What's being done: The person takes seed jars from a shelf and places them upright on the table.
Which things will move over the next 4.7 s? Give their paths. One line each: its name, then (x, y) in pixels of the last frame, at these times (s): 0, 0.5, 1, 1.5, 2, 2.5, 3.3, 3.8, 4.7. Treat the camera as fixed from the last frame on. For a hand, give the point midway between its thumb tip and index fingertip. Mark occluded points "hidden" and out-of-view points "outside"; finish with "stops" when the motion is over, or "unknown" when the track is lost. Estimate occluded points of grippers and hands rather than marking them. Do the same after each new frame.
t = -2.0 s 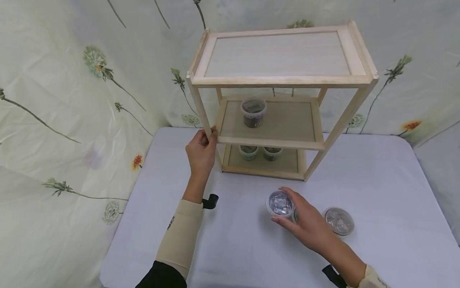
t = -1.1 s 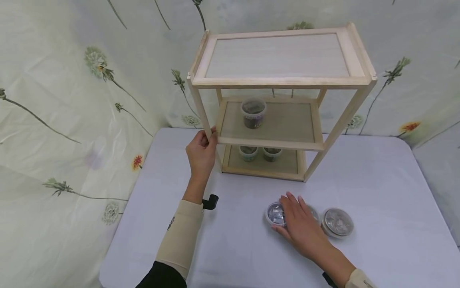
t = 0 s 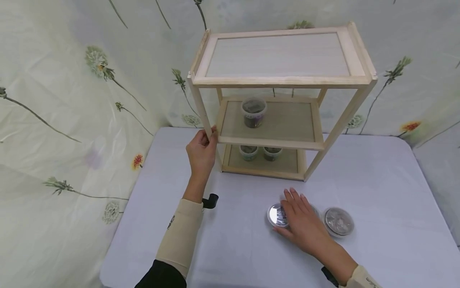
medium clear lidded seed jar: (254, 112) (254, 112) (254, 112) (254, 112) (254, 112) (254, 112) (254, 111) (259, 116) (264, 154)
right hand: (284, 212) (286, 211) (285, 206) (288, 166) (268, 129) (262, 109) (260, 110) (264, 117) (267, 155)

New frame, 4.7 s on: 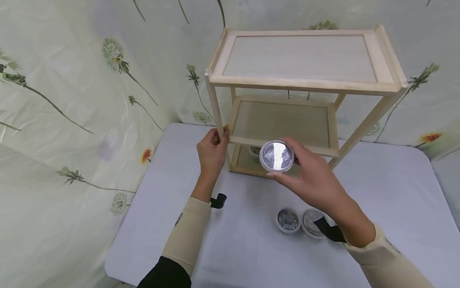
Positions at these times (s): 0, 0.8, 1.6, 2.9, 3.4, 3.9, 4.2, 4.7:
medium clear lidded seed jar: (277, 157) (271, 198) (262, 213) stops
right hand: (280, 159) (275, 195) (267, 210) (269, 212) (270, 212) (271, 212) (270, 213) (279, 188)

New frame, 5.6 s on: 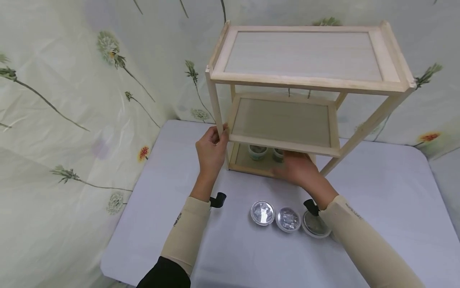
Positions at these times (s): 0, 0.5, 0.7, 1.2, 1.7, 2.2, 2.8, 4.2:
small seed jar with green label: (280, 154) (279, 154) (279, 154) (280, 153) (280, 154) (281, 155) (284, 162) (261, 182)
right hand: (283, 154) (282, 149) (282, 149) (285, 147) (284, 147) (285, 149) (288, 157) (266, 180)

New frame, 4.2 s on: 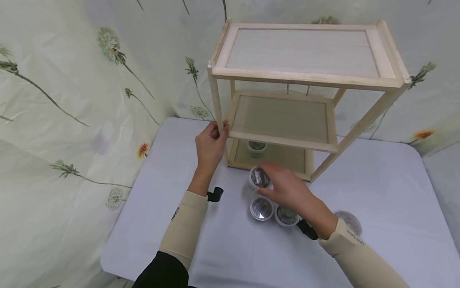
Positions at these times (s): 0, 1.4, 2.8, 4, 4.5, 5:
small seed jar with green label: (260, 178) (238, 200) stops
right hand: (266, 177) (245, 198) (246, 198) (258, 150) (259, 143) (259, 143)

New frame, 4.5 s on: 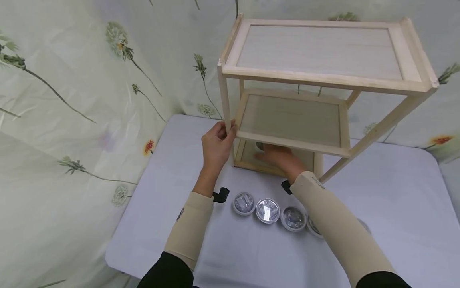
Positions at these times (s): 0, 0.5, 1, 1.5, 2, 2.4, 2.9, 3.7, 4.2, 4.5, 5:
small seed jar with green label: (262, 147) (261, 148) (261, 147) (259, 149) (261, 152) (263, 154) (261, 159) (239, 171) (224, 183) (221, 192) (218, 197)
right hand: (267, 143) (267, 143) (267, 147) (267, 151) (269, 151) (270, 150) (268, 155) (245, 171) (230, 182) (228, 190) (226, 193)

